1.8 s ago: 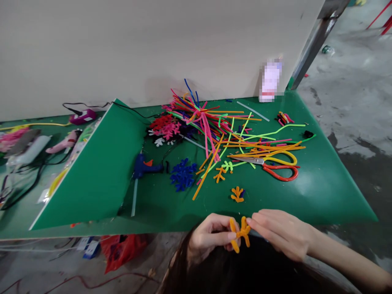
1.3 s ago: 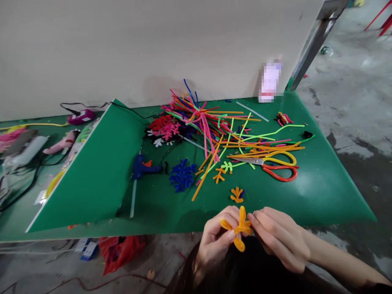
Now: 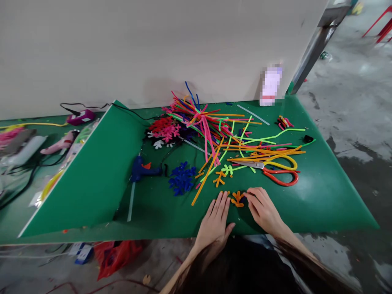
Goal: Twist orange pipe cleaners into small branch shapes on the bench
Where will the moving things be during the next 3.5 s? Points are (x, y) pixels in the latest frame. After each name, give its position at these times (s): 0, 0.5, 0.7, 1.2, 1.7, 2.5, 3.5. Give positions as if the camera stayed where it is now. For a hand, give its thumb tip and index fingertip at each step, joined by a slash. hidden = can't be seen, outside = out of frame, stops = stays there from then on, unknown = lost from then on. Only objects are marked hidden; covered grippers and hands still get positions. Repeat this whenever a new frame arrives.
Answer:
pair of orange pipe cleaners: (207, 174) (207, 174) (207, 174) (198, 158) (207, 174) (219, 200) (224, 175)
left hand: (232, 221)/(230, 199) (215, 215)/(222, 202) (203, 201)/(196, 188) (185, 197)/(193, 203) unknown
right hand: (250, 201)/(242, 196) (253, 195)/(246, 190) (256, 193)/(248, 189) (253, 197)/(246, 193) (249, 183)/(264, 171) (259, 196)/(254, 197) (234, 197)/(236, 203)

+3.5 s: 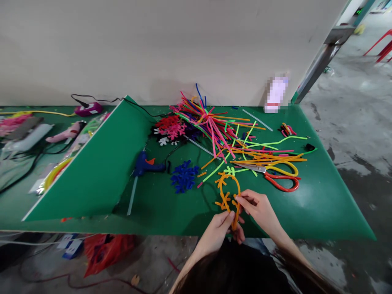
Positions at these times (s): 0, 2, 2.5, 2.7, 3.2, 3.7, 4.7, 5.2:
pair of orange pipe cleaners: (228, 175) (259, 219) (257, 219) (258, 220) (257, 223) (245, 213) (236, 210) (236, 208)
right hand: (236, 197)/(237, 204) (270, 200)/(260, 203) (264, 195)/(258, 202) (266, 196)/(262, 208) (266, 197)/(262, 202) (254, 198)/(251, 196) (243, 211)/(242, 214) (242, 209)/(241, 212)

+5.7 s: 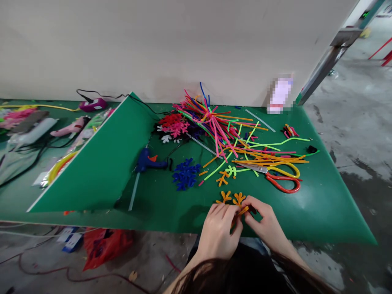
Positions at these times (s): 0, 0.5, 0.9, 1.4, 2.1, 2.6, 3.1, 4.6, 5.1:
pair of orange pipe cleaners: (239, 212) (244, 211) (242, 211) (239, 210) (208, 220) (204, 220) (208, 215) (238, 210) (237, 206)
left hand: (236, 215)/(240, 217) (239, 215)/(243, 213) (238, 214)/(243, 213) (235, 216)/(240, 219) (240, 217)/(244, 213) (238, 218)/(241, 213) (238, 216)/(241, 213) (233, 201)/(234, 208) (233, 210)/(235, 214)
right hand: (246, 213)/(243, 214) (249, 212)/(246, 212) (247, 211)/(246, 213) (244, 212)/(238, 209) (246, 215)/(253, 217) (244, 214)/(251, 218) (247, 209)/(251, 213) (240, 213)/(239, 215) (243, 206)/(242, 210)

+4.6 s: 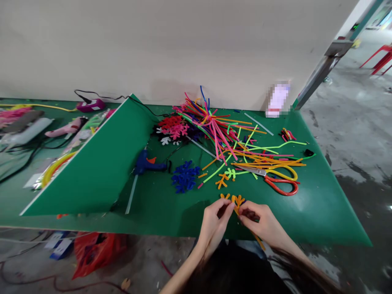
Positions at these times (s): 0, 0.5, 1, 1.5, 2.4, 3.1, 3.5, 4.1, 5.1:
pair of orange pipe cleaners: (238, 212) (237, 209) (234, 204) (232, 223) (228, 204) (230, 213) (223, 207) (224, 209) (220, 208)
left hand: (233, 203)/(233, 210) (233, 212)/(235, 216) (231, 209)/(234, 211) (236, 220)/(231, 228) (227, 211)/(232, 210) (233, 210)/(233, 222) (223, 197)/(223, 203) (223, 205)/(225, 210) (218, 203)/(219, 209)
right hand: (240, 215)/(239, 218) (243, 208)/(242, 212) (236, 202)/(239, 206) (248, 225)/(234, 221) (240, 214)/(239, 205) (233, 206)/(225, 207) (231, 214)/(226, 209) (236, 209)/(231, 208) (226, 207)/(224, 207)

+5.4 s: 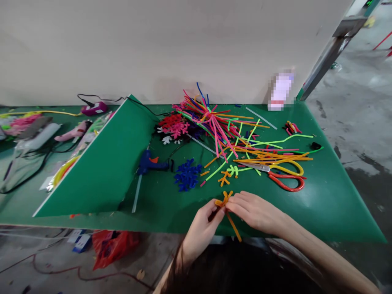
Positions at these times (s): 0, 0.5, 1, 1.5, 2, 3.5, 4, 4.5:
pair of orange pipe cleaners: (226, 210) (230, 213) (232, 213) (222, 195) (225, 197) (240, 207) (237, 218) (235, 203)
left hand: (226, 208)/(225, 213) (228, 212)/(232, 220) (232, 210)/(230, 224) (225, 197)/(225, 205) (223, 200)/(222, 212) (236, 204)/(242, 210) (240, 217)/(243, 223) (235, 205)/(238, 207)
right hand: (233, 212)/(227, 211) (232, 210)/(234, 216) (237, 208)/(235, 211) (234, 204)/(233, 206) (235, 210)/(230, 211) (238, 205)/(235, 217) (233, 224)/(247, 237) (236, 211)/(235, 220)

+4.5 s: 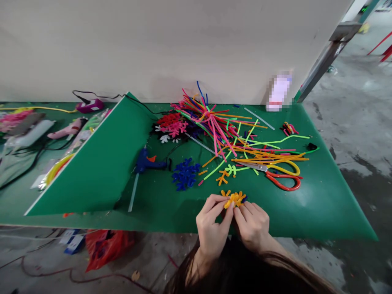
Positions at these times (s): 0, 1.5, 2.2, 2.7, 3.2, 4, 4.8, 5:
pair of orange pipe cleaners: (233, 202) (231, 205) (229, 211) (235, 216) (233, 213) (233, 229) (230, 211) (228, 211)
left hand: (232, 203)/(235, 206) (233, 210)/(233, 214) (230, 209)/(229, 227) (236, 217)/(239, 222) (233, 213)/(237, 209) (241, 224)/(230, 247) (233, 214)/(236, 220) (229, 212)/(232, 220)
right hand: (234, 209)/(232, 218) (229, 216)/(231, 224) (242, 207)/(240, 223) (233, 225)/(239, 232) (234, 228)/(245, 244) (238, 244)/(253, 258) (233, 225)/(236, 236) (239, 219)/(236, 221)

